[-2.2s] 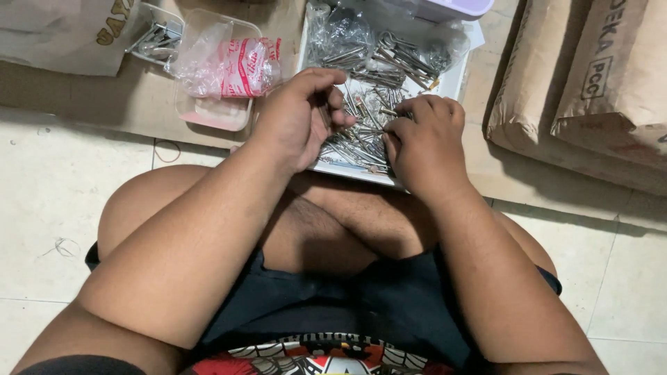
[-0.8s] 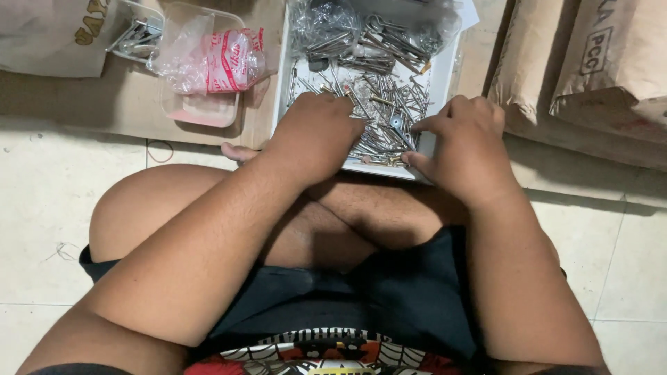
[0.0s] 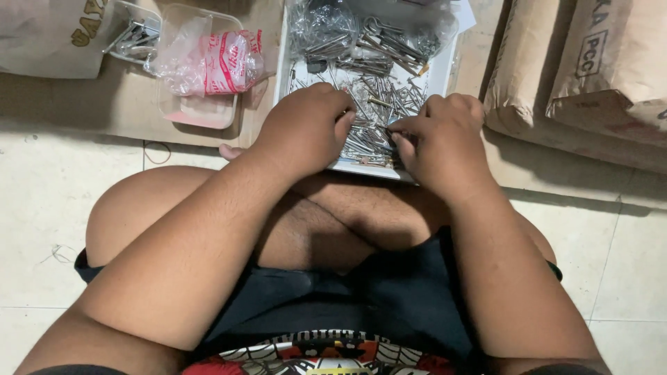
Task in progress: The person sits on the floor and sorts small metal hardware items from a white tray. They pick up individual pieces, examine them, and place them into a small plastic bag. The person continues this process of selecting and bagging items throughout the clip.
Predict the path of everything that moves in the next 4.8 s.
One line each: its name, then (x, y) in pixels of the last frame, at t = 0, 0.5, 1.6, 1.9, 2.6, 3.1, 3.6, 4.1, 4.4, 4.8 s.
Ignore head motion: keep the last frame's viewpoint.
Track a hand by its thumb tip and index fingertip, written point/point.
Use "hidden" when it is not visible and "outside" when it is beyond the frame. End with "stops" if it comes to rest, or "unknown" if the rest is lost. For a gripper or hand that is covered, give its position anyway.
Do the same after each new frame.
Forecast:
small clear plastic bag of nails: (324, 30) (324, 30) (324, 30) (324, 30) (324, 30) (324, 30) (336, 29) (339, 30) (346, 38) (361, 47)
small bunch of metal nails: (345, 110) (342, 102) (355, 116) (364, 116) (381, 116) (377, 126) (393, 126) hidden hidden hidden
left hand: (347, 113)/(346, 106) (329, 79)/(356, 64) (349, 91)/(357, 87) (397, 134)/(401, 103) (360, 92)/(374, 69) (314, 63)/(305, 4) (307, 48)/(313, 24) (317, 48)/outside (326, 44)/(329, 37) (344, 57)/(355, 38)
right hand: (399, 142)/(399, 130) (398, 130)/(401, 130) (381, 133)/(383, 98) (374, 119)/(369, 137) (397, 122)/(386, 111) (388, 152)/(364, 108) (385, 140)/(382, 100) (400, 129)/(400, 95) (498, 106)/(511, 66) (508, 100)/(517, 74)

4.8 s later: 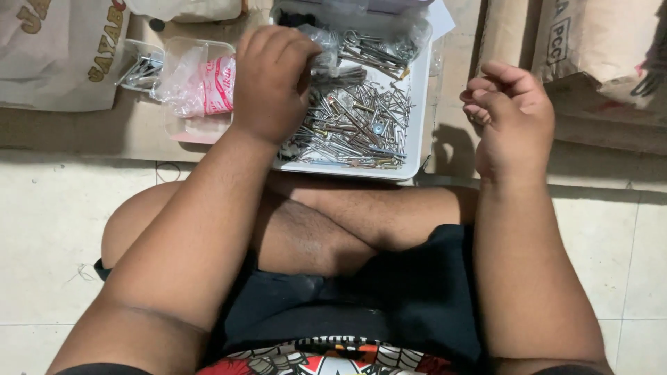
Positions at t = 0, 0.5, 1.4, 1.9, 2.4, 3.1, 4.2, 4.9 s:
small clear plastic bag of nails: (325, 58) (320, 69) (346, 116) (358, 139) (364, 141) (359, 146) (373, 145) (368, 164)
left hand: (312, 69)/(317, 50) (296, 63)/(307, 43) (367, 154)/(387, 151) (334, 116)/(353, 100) (350, 135)/(361, 124) (365, 114)/(362, 118) (386, 197)/(404, 132) (357, 146)/(345, 161)
right hand: (482, 94)/(488, 67) (411, 124)/(404, 97) (361, 162)/(348, 131) (349, 162)/(348, 144) (351, 163)/(357, 144) (358, 160)/(359, 143) (366, 176)/(355, 175) (360, 184)/(358, 182)

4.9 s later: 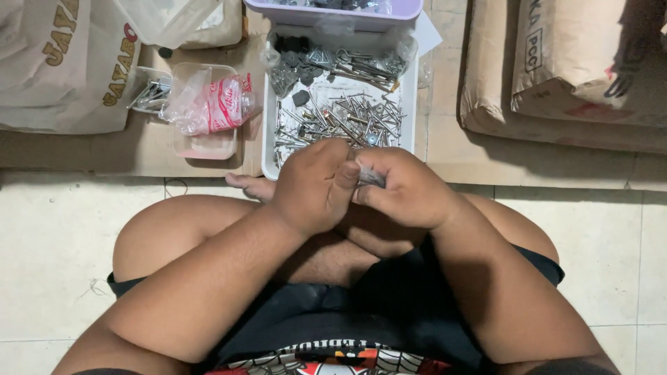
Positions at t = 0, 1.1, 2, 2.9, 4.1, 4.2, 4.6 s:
small clear plastic bag of nails: (368, 176) (367, 185) (371, 159) (394, 191) (389, 191) (390, 191) (387, 171)
left hand: (355, 160)/(346, 174) (352, 158)/(351, 193) (365, 166)/(359, 184) (394, 206)/(370, 178) (366, 212)/(343, 209) (363, 212)/(340, 211) (366, 181)/(346, 186)
right hand: (362, 195)/(360, 194) (356, 205)/(381, 212) (373, 172)/(405, 200) (405, 167)/(406, 212) (388, 161)/(422, 190) (390, 159)/(423, 188) (394, 137)/(423, 174)

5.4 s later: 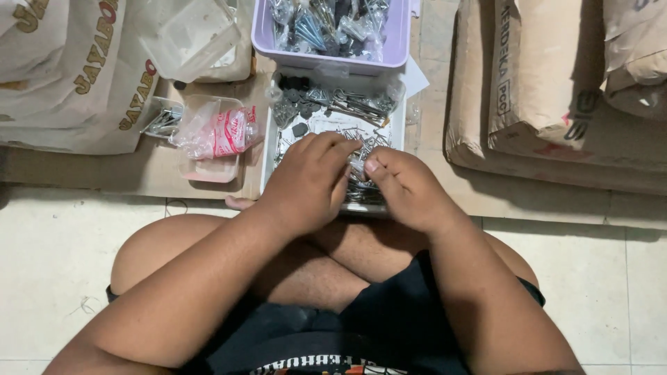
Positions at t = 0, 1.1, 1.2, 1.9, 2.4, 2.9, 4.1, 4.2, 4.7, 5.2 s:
small clear plastic bag of nails: (359, 170) (383, 186) (384, 186) (374, 199) (358, 176) (354, 176) (358, 171) (357, 171) (353, 173) (351, 176)
left hand: (349, 168)/(357, 146) (380, 201)/(366, 221) (378, 202)/(366, 221) (348, 167)/(345, 171) (345, 168)/(344, 159) (348, 164)/(347, 160) (347, 161)/(346, 160) (337, 156)/(337, 158) (342, 156)/(339, 158) (345, 160)/(342, 153)
right hand: (371, 161)/(371, 180) (379, 170)/(397, 175) (381, 169)/(399, 174) (379, 170)/(371, 176) (363, 155)/(357, 155) (366, 151)/(361, 169) (360, 161)/(363, 163) (354, 162)/(362, 157) (357, 153)/(352, 149) (358, 155)/(348, 151)

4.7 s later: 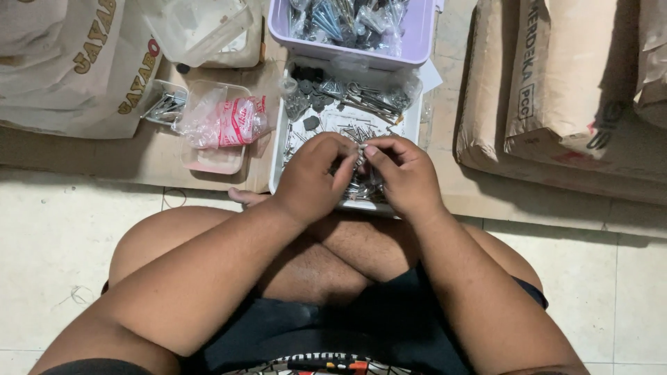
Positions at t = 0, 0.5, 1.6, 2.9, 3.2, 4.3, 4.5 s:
left hand: (352, 154)/(349, 156) (354, 159)/(351, 152) (363, 152)/(359, 146) (357, 152)/(357, 151) stops
right hand: (366, 153)/(362, 148) (368, 154)/(358, 150) (370, 154)/(363, 150) (368, 160)/(367, 147) (367, 167)/(368, 159) (366, 162)/(365, 149) (368, 158)/(365, 151)

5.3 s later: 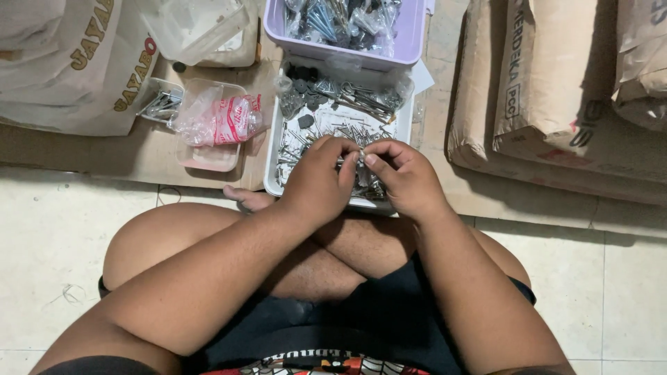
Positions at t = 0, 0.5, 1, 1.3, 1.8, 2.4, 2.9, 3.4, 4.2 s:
small clear plastic bag of nails: (364, 173) (364, 173) (365, 175) (365, 177) (358, 177) (354, 160) (393, 150) (368, 147) (386, 100)
left hand: (352, 156)/(355, 150) (353, 158)/(356, 152) (349, 161)/(352, 157) (349, 165)/(352, 162) (345, 161)/(345, 162) (327, 140)/(329, 140) (365, 168)/(367, 140) (339, 141)/(342, 123) (343, 131)/(340, 95)
right hand: (368, 160)/(363, 153) (364, 160)/(373, 147) (360, 174)/(362, 161) (361, 171)/(363, 167) (363, 172)/(362, 169) (359, 169)/(355, 146) (413, 133)/(422, 125) (372, 167)/(384, 133) (407, 120)/(417, 91)

